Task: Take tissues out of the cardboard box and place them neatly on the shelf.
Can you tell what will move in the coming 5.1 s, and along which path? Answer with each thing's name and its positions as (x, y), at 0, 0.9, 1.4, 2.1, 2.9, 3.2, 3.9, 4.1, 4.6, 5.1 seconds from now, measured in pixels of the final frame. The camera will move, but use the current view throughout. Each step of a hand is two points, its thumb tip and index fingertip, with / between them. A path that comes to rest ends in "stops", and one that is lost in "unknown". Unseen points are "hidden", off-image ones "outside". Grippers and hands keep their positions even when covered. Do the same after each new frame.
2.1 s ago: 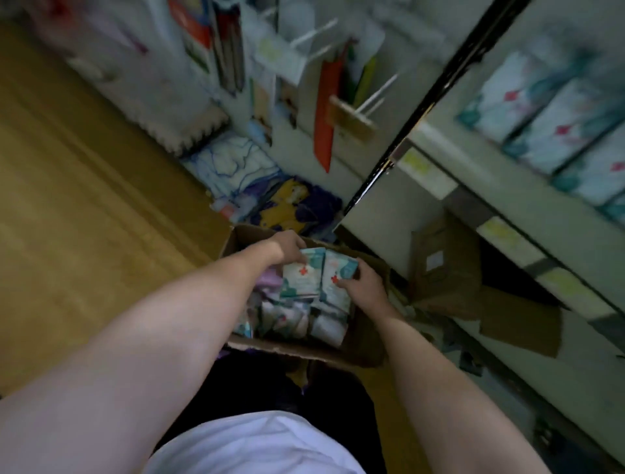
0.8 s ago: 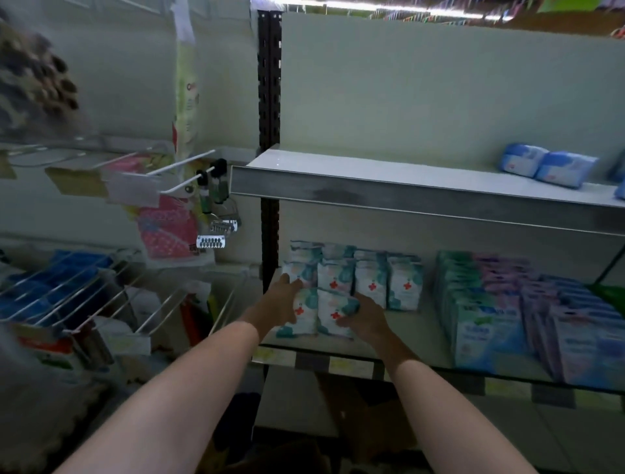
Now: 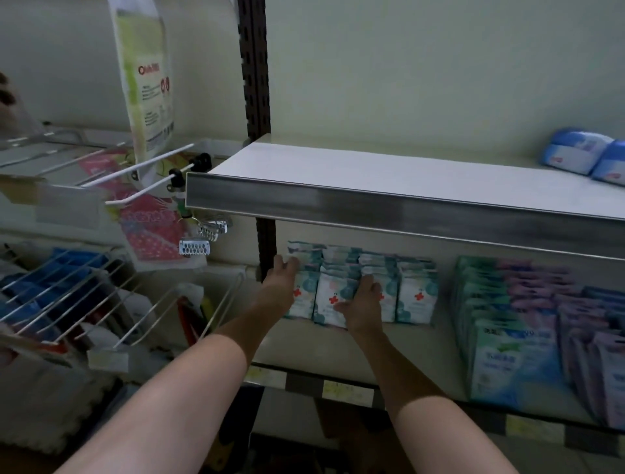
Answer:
white and teal tissue pack with red cross: hidden hidden hidden hidden outside outside outside outside (211, 449) (285, 386)
white and teal tissue pack with red cross: hidden hidden hidden hidden outside outside outside outside (250, 466) (340, 403)
left hand: (288, 295)/(293, 261) (272, 388)/(270, 388) outside outside outside outside outside outside (206, 447)/(207, 423) (280, 365)/(281, 339)
right hand: (337, 307)/(361, 280) (302, 406)/(304, 408) outside outside outside outside outside outside (257, 456)/(252, 436) (352, 396)/(356, 375)

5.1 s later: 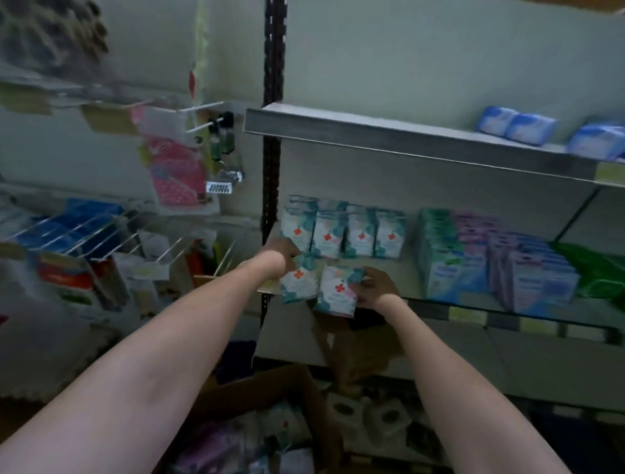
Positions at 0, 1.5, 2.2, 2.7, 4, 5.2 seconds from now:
white and teal tissue pack with red cross: (300, 280) (363, 243) (362, 233) stops
white and teal tissue pack with red cross: (339, 290) (391, 243) stops
white, teal and pink tissue pack with red cross: hidden hidden hidden hidden (253, 457) outside
left hand: (296, 265)/(295, 251) (356, 236)/(367, 216) (328, 279)/(323, 274) (259, 345)/(262, 343) (245, 466)/(238, 461) outside
right hand: (348, 286)/(350, 274) (393, 252)/(408, 246) (359, 288)/(360, 287) (289, 343)/(288, 344) (274, 437)/(274, 439) outside/(263, 466)

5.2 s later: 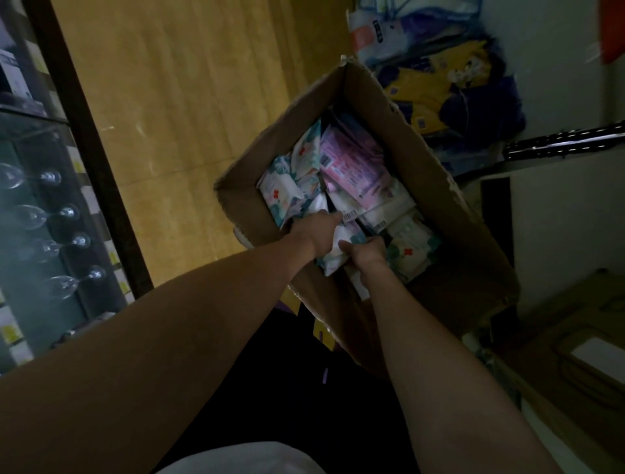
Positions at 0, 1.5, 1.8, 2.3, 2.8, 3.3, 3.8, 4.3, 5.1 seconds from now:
white and teal tissue pack with red cross: (316, 208) (400, 219) (533, 260) hidden hidden hidden hidden hidden hidden
white, teal and pink tissue pack with red cross: (341, 247) (422, 349) outside hidden hidden hidden hidden hidden hidden
left hand: (329, 240)/(338, 217) (390, 203)/(394, 189) (594, 308)/(598, 225) unknown
right hand: (337, 243)/(357, 239) (437, 307)/(459, 290) (589, 424)/outside unknown

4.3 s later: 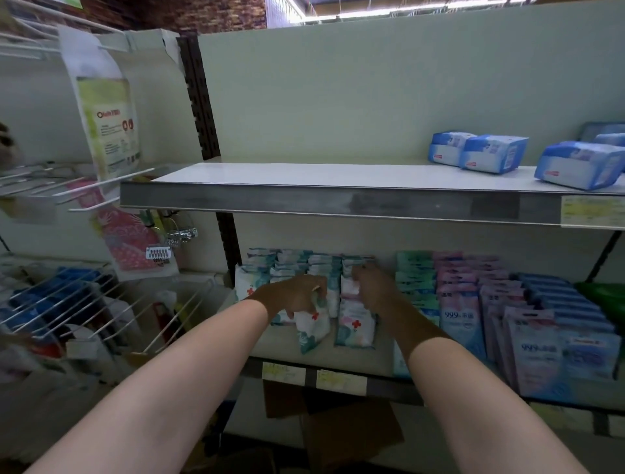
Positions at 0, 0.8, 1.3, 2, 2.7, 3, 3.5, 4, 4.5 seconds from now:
white and teal tissue pack with red cross: (312, 323) (322, 311) (325, 312) (327, 311) (328, 305) (328, 302) (335, 299) stops
white, teal and pink tissue pack with red cross: (355, 325) (355, 325) (356, 337) (360, 331) (351, 302) (348, 303) (353, 308) stops
left hand: (314, 312)/(319, 300) (318, 297)/(324, 279) (320, 296)/(323, 266) (321, 311)/(321, 303) (315, 309)/(315, 301) (307, 314)/(303, 310) (260, 373)/(259, 369) outside outside
right hand: (359, 289)/(355, 274) (356, 293)/(351, 290) (346, 349)/(348, 318) (352, 320)/(357, 302) (357, 298)/(350, 276) (350, 305)/(346, 285) (287, 375)/(287, 368) outside outside

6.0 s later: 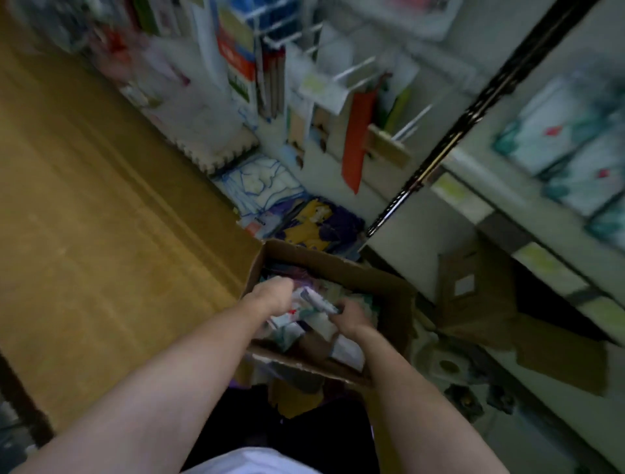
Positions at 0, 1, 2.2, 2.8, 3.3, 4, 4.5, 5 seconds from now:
white and teal tissue pack with red cross: (286, 313) (483, 164) (555, 145) (533, 165) (559, 141) (566, 143) (557, 137) (557, 137)
white and teal tissue pack with red cross: (318, 301) (598, 186) (571, 203) (569, 206) (591, 192) (601, 182) (609, 180) (611, 181)
left hand: (292, 297)/(288, 295) (493, 146)/(508, 115) (588, 138)/(577, 120) (581, 144)/(576, 129) (569, 133)/(592, 101) (553, 139)/(613, 96) (549, 134)/(564, 107) (460, 198)/(453, 203)
right hand: (329, 314)/(333, 306) outside outside (601, 215)/(622, 179) (592, 201)/(616, 201) (617, 196)/outside (598, 204)/(610, 200) (502, 232)/(504, 236)

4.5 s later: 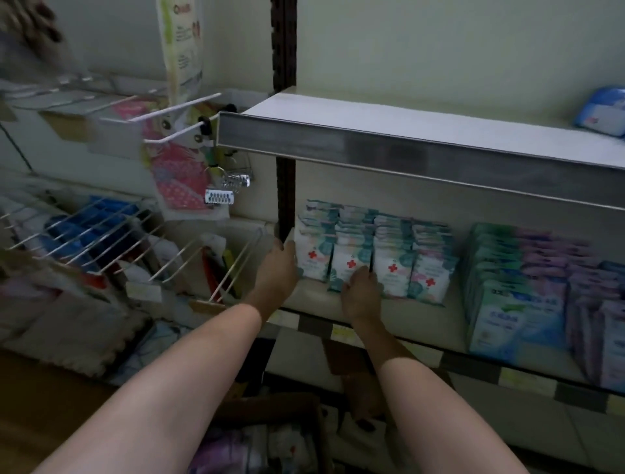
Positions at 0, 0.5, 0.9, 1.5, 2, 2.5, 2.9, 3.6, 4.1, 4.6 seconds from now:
white and teal tissue pack: hidden hidden hidden hidden outside outside (188, 452) (232, 372) (280, 341) (333, 300)
pink and blue tissue pack: (219, 453) (219, 453) (219, 453) (219, 453) (196, 459) (211, 465) (220, 431) (286, 396) (338, 355) (389, 317)
left hand: (292, 264)/(292, 247) (262, 328)/(263, 331) (216, 426)/(222, 419) outside/(188, 462) outside outside (189, 453)/(184, 449) (235, 377)/(234, 346) (280, 341)/(282, 314) (327, 308)/(327, 286)
right hand: (348, 285)/(354, 279) (297, 337)/(300, 339) (260, 432)/(262, 433) (231, 471)/(232, 468) (205, 469)/(205, 443) (233, 453)/(225, 439) (229, 443)/(228, 435) (277, 404)/(293, 378) (334, 357)/(349, 357) (380, 333)/(395, 306)

